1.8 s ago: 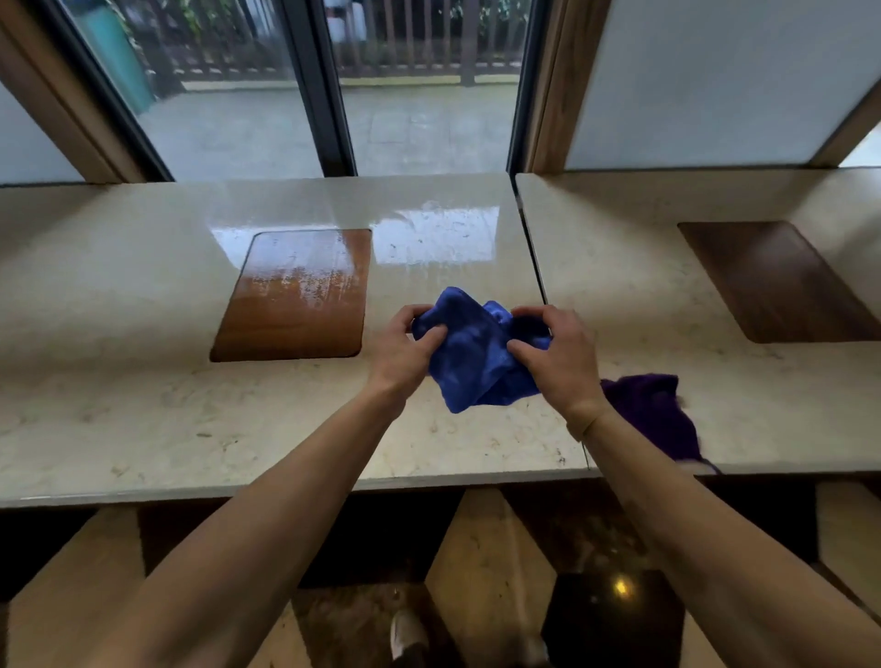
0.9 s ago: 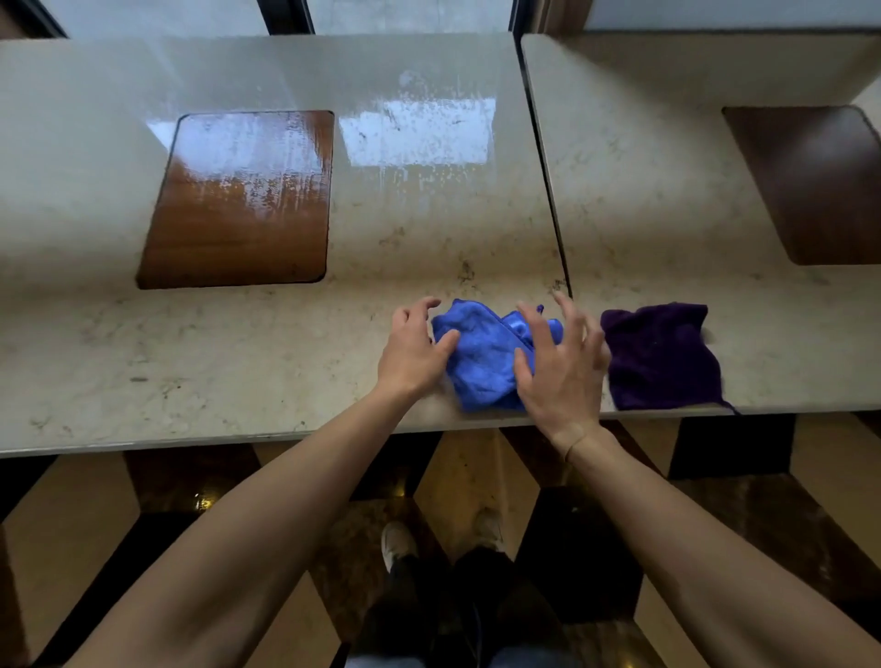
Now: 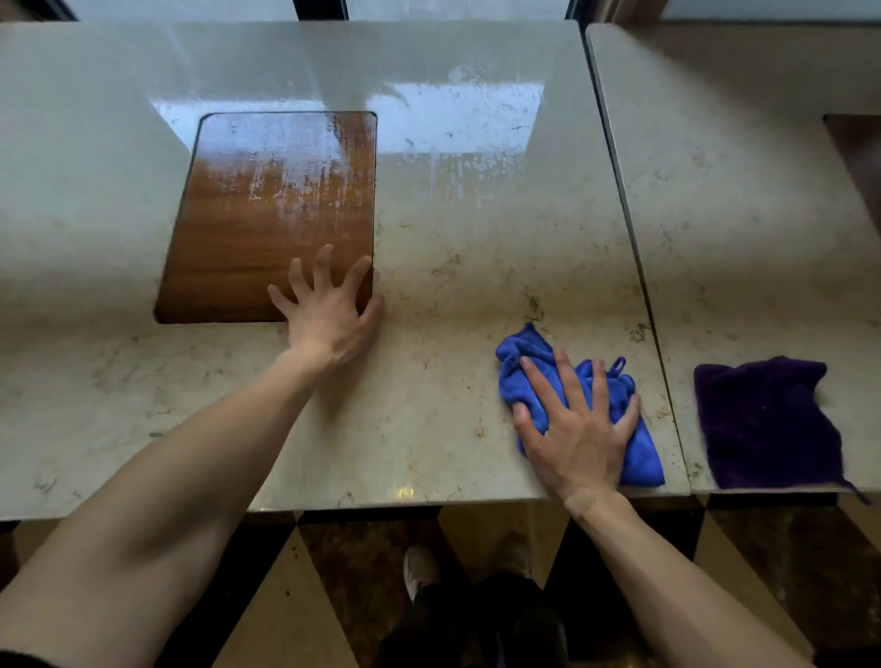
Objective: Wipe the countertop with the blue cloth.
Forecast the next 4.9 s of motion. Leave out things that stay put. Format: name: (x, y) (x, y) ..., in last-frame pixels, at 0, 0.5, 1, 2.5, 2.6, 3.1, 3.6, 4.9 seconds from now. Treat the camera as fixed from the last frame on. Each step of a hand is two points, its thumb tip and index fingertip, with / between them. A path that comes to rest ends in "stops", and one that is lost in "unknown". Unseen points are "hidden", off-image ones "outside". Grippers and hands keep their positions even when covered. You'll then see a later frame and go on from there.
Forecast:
blue cloth: (574, 409) (558, 246) (552, 92) (470, 369) (464, 412) (478, 283) (478, 80) (369, 357)
left hand: (381, 290)/(366, 259) (363, 196)/(347, 169) (361, 201)/(345, 178) (361, 204)/(345, 176) (360, 202)/(343, 173) (358, 197)/(343, 167) (358, 200)/(343, 176) (222, 249)/(221, 220)
right hand: (519, 402)/(529, 357) (513, 238)/(521, 209) (515, 79)/(522, 62) (420, 390)/(426, 350) (414, 438)/(417, 392) (432, 277)/(442, 249) (440, 65)/(444, 51) (329, 375)/(332, 345)

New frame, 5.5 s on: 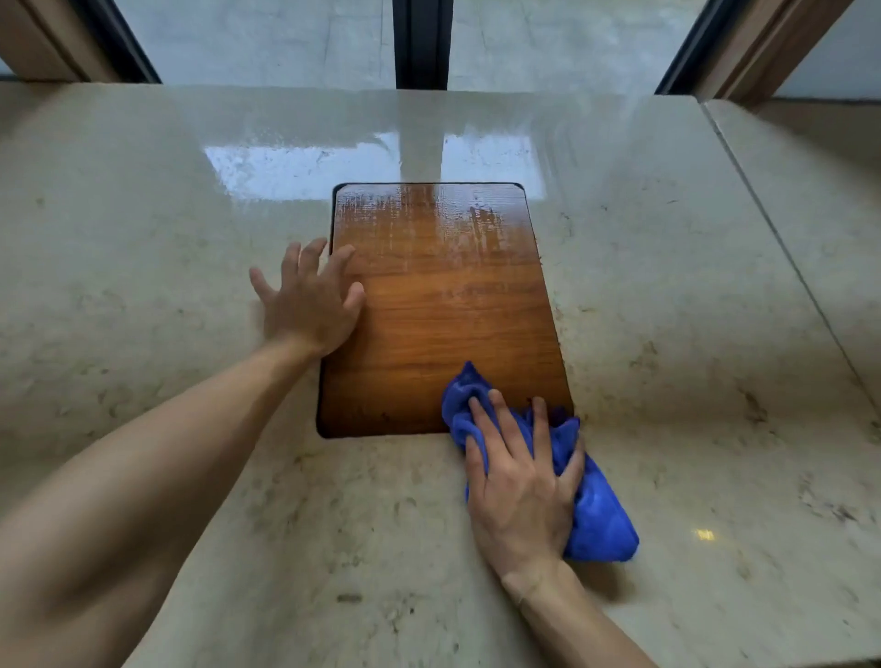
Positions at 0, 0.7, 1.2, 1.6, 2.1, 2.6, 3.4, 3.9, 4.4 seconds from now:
blue cloth: (538, 468) (511, 168) (460, 113) (464, 234) (448, 566) (406, 527) (444, 129) (393, 129) (384, 335)
left hand: (358, 285)/(347, 249) (325, 238)/(311, 207) (329, 246)/(315, 209) (330, 249)/(315, 212) (283, 327)/(281, 302) (263, 285)/(257, 253) (247, 231)/(238, 200) (251, 231)/(240, 197) (241, 247)/(236, 220)
right hand: (475, 442)/(481, 408) (470, 140)/(469, 133) (416, 106)/(411, 97) (414, 236)/(405, 220) (380, 601)/(378, 555) (333, 486)/(353, 450) (396, 100)/(408, 95) (337, 123)/(339, 114) (315, 334)/(319, 310)

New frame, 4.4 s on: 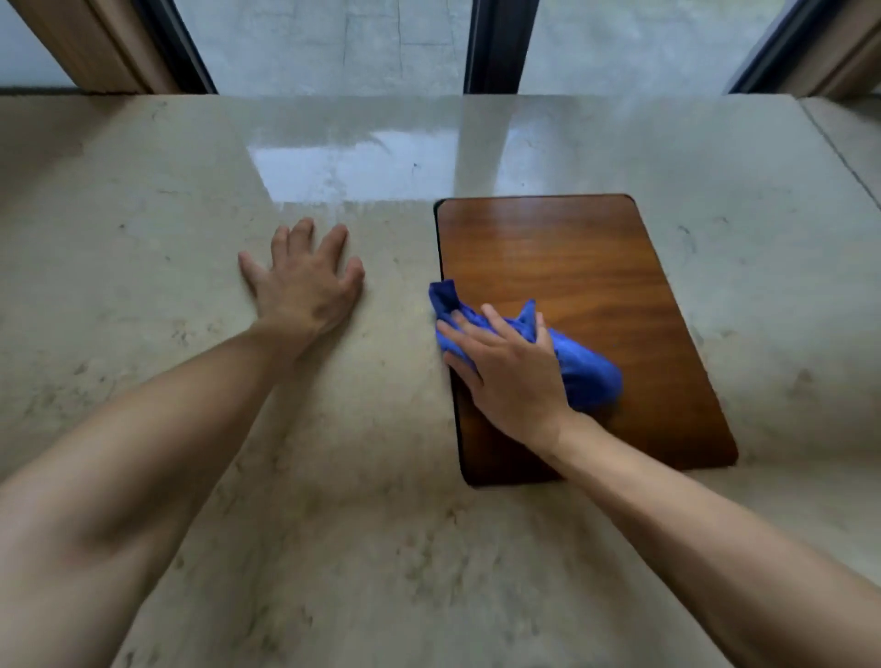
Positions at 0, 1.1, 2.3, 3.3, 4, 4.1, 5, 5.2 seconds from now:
blue cloth: (520, 351) (446, 531) (399, 100) (340, 571) (285, 658) (278, 592) (350, 150) (337, 110)
left hand: (354, 259)/(338, 230) (273, 312)/(267, 273) (263, 243)/(251, 201) (155, 419)/(177, 373) (111, 359)/(122, 315) (113, 363)/(124, 320) (122, 377)/(124, 329) (126, 391)/(125, 332)
right hand: (449, 352)/(442, 325) (356, 497)/(371, 445) (337, 92)/(337, 87) (236, 613)/(230, 556) (192, 612)/(217, 555) (191, 531)/(219, 484) (288, 122)/(299, 118) (278, 95)/(291, 98)

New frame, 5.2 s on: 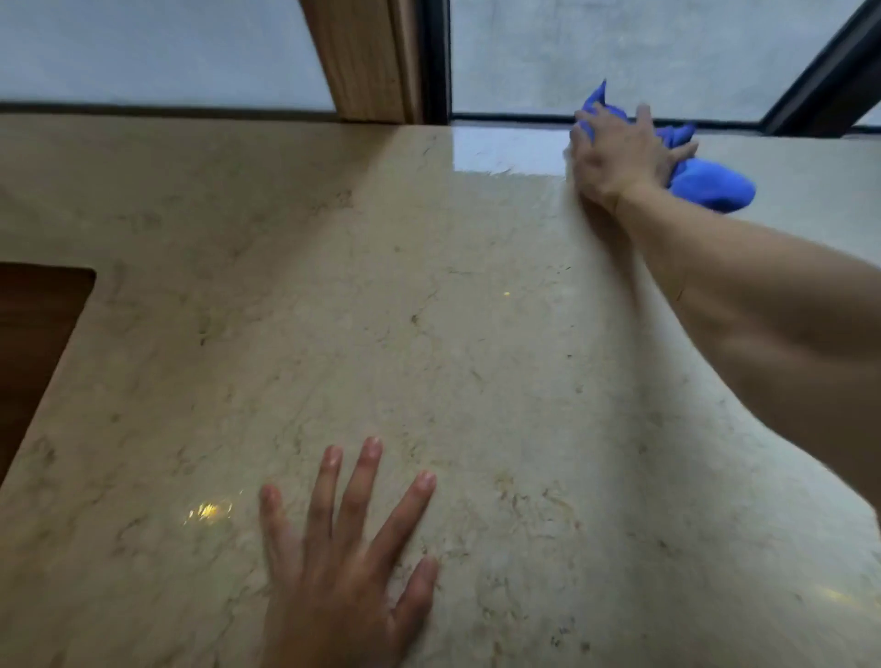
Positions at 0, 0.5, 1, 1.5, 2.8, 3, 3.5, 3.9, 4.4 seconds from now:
blue cloth: (658, 158) (581, 283) outside outside (493, 165) (479, 161) (388, 451) outside outside
left hand: (426, 557)/(421, 473) (430, 555)/(426, 475) (408, 571)/(410, 486) (359, 627)/(367, 520) (286, 371)/(282, 305) (286, 373)/(283, 305) (256, 376)/(263, 331) (135, 546)/(150, 482) (111, 516)/(125, 454)
right hand: (582, 135)/(583, 132) (484, 290)/(472, 258) outside outside (436, 150)/(452, 136) (413, 157)/(425, 143) (314, 491)/(329, 436) outside outside

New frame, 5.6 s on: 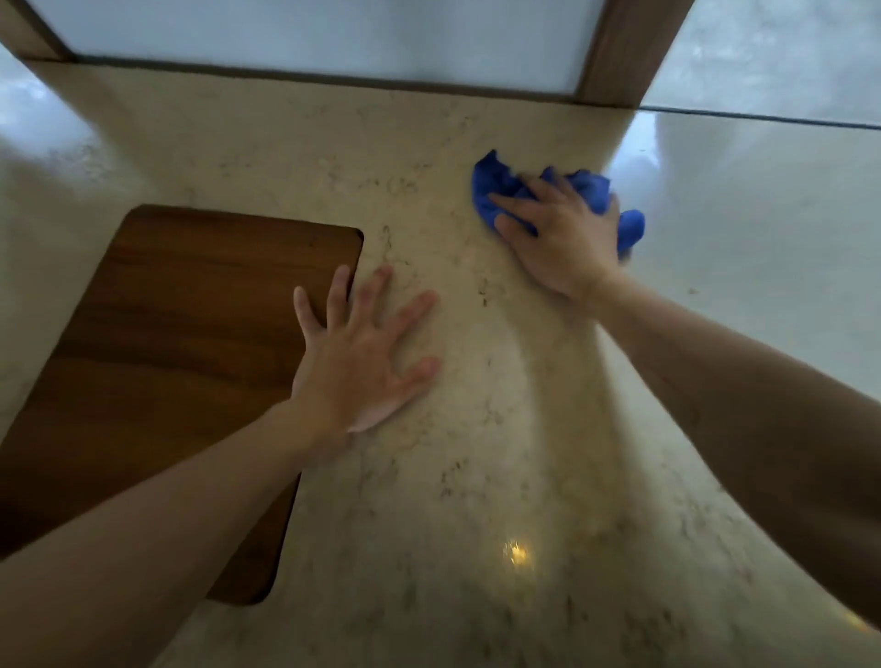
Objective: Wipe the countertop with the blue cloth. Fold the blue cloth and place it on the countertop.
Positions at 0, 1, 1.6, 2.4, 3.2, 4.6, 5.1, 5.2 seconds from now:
blue cloth: (553, 207) outside outside (515, 141) (384, 606) hidden hidden hidden
left hand: (438, 354)/(426, 287) outside (266, 433)/(256, 359) (282, 409)/(264, 339) (266, 443)/(254, 370) unknown
right hand: (505, 211)/(493, 195) outside outside/(372, 635) (470, 129)/(483, 121) (300, 634)/(316, 555) unknown

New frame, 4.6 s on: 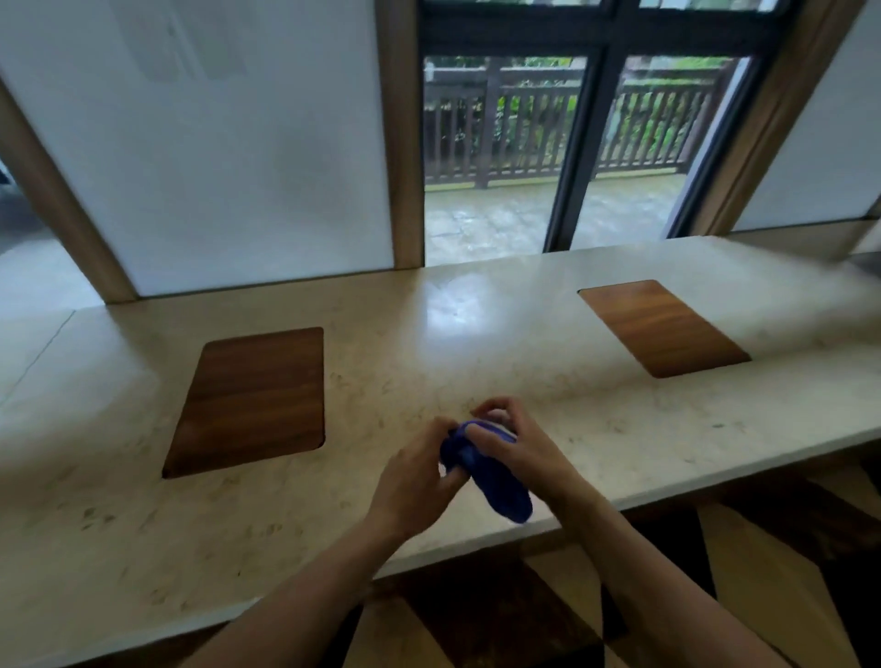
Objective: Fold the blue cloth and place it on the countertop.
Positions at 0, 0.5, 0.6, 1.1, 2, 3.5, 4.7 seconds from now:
blue cloth: (486, 466) (779, 434) (880, 464) outside outside outside (880, 312)
left hand: (468, 462)/(463, 434) (739, 419)/(754, 407) (813, 440)/(837, 428) outside outside outside (880, 327)/(864, 320)
right hand: (465, 435)/(475, 412) (800, 465)/(841, 412) outside outside outside outside outside

